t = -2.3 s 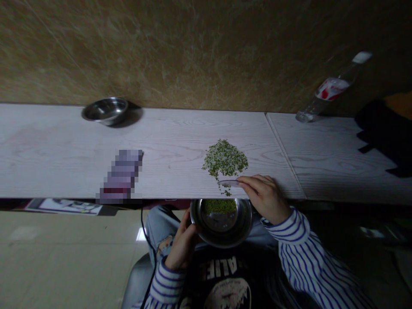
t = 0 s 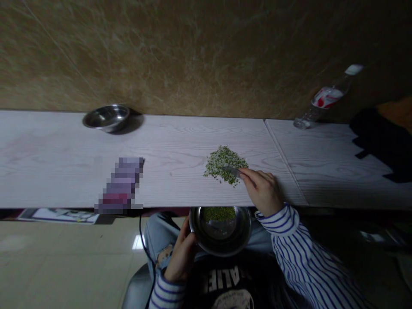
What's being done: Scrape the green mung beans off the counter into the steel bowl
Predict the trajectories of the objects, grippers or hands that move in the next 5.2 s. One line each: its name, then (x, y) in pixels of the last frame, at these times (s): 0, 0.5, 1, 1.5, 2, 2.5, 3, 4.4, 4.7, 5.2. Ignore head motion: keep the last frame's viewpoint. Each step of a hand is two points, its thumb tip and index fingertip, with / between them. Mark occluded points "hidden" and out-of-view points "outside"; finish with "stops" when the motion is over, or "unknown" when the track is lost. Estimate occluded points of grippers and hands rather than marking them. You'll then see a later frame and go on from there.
clear plastic scraper: (232, 172) (236, 183) (233, 192) (233, 195) (238, 197) (238, 196) (237, 198) (240, 191) (244, 193) (247, 196)
right hand: (243, 175)/(237, 171) (246, 188)/(239, 184) (247, 197)/(239, 193) (248, 200)/(239, 197) (253, 203)/(246, 200) (252, 202)/(245, 198) (251, 203)/(244, 198) (255, 196)/(247, 191) (258, 198)/(249, 193) (263, 203)/(255, 198)

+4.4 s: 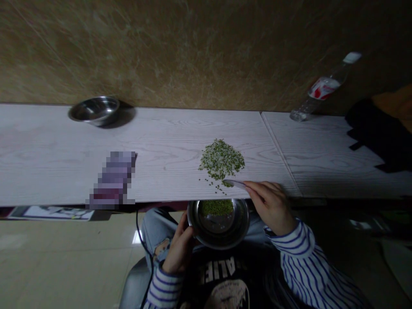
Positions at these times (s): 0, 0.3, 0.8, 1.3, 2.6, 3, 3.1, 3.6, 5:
clear plastic scraper: (236, 184) (239, 186) (242, 189) (242, 190) (243, 194) (239, 192) (240, 191) (241, 188) (232, 189)
right hand: (250, 189)/(242, 184) (253, 191)/(244, 186) (258, 196)/(250, 191) (257, 196)/(249, 192) (258, 199)/(251, 194) (253, 197)/(245, 192) (253, 198)/(245, 192) (255, 195)/(247, 189) (245, 194)/(237, 189)

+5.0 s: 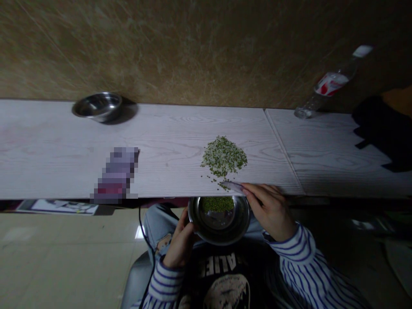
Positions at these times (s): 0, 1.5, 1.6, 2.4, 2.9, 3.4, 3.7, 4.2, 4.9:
steel bowl with mung beans: (218, 217) (215, 216) (215, 216) (214, 216) (212, 215) (208, 215) (203, 215) (197, 215) (216, 222)
clear plastic scraper: (234, 185) (235, 182) (235, 182) (233, 184) (228, 184) (219, 177) (211, 176) (203, 187) (238, 188)
left hand: (198, 222)/(194, 205) (195, 222)/(193, 204) (195, 222)/(193, 205) (195, 221)/(192, 204) (193, 221)/(190, 204) (188, 221)/(184, 203) (183, 221)/(179, 202) (176, 223)/(174, 204) (197, 236)/(194, 213)
right hand: (247, 191)/(239, 186) (247, 188)/(241, 182) (246, 187)/(240, 182) (247, 190)/(241, 185) (242, 188)/(235, 183) (231, 181)/(224, 176) (223, 178)/(216, 173) (214, 186)/(208, 183) (251, 193)/(246, 187)

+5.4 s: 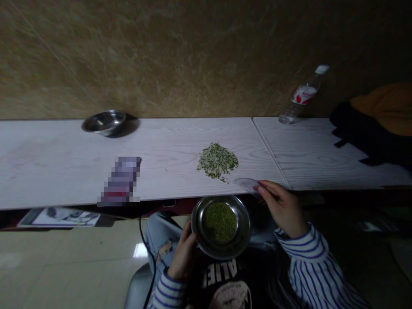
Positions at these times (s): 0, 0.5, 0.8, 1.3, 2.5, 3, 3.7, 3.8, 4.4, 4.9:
steel bowl with mung beans: (221, 227) (215, 221) (217, 220) (217, 218) (220, 218) (217, 218) stops
clear plastic scraper: (248, 184) (244, 181) (228, 180) (221, 159) (219, 141) (218, 153) (218, 163) (216, 153) (195, 161) (201, 156)
left hand: (202, 233)/(198, 216) (195, 223)/(191, 210) (196, 219)/(193, 207) (197, 216)/(194, 204) (200, 217)/(195, 206) (197, 215)/(193, 203) (197, 215)/(194, 204) (197, 216)/(192, 204) (192, 219)/(188, 206) (196, 219)/(191, 205)
right hand: (259, 189)/(256, 183) (254, 182)/(249, 179) (238, 177)/(232, 176) (228, 157)/(223, 156) (227, 141)/(221, 139) (224, 153)/(217, 153) (227, 159)/(219, 161) (221, 150)/(214, 151) (202, 154)/(198, 157) (209, 151)/(203, 154)

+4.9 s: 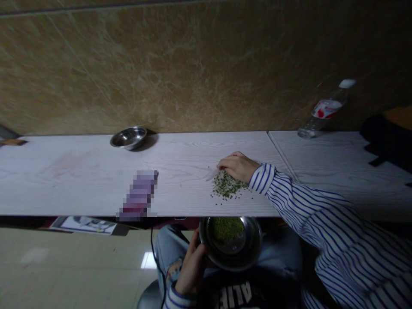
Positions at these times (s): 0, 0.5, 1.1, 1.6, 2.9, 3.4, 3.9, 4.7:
clear plastic scraper: (215, 173) (211, 173) (216, 185) (216, 195) (237, 207) (227, 201) (232, 196) (231, 189)
pile of green mung beans and white grains: (229, 181) (229, 182) (228, 180) (232, 179) (235, 179) (235, 177) stops
right hand: (223, 168)/(217, 170) (218, 166)/(214, 169) (225, 179)/(218, 183) (226, 187)/(219, 191) (251, 211)/(241, 204) (236, 207)/(230, 196) (242, 203)/(234, 192) (241, 190)/(234, 184)

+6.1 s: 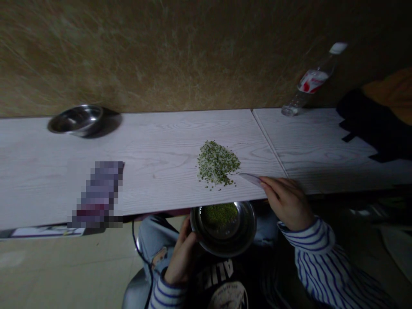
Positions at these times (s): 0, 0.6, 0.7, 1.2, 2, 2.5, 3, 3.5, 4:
clear plastic scraper: (252, 179) (244, 184) (242, 189) (240, 185) (240, 185) (235, 189) (232, 188) (224, 188) (218, 188)
right hand: (264, 185)/(257, 180) (257, 189)/(250, 185) (256, 194)/(250, 189) (254, 190)/(247, 186) (254, 192)/(246, 188) (252, 195)/(242, 191) (248, 195)/(239, 191) (240, 194)/(231, 191) (234, 193)/(226, 190)

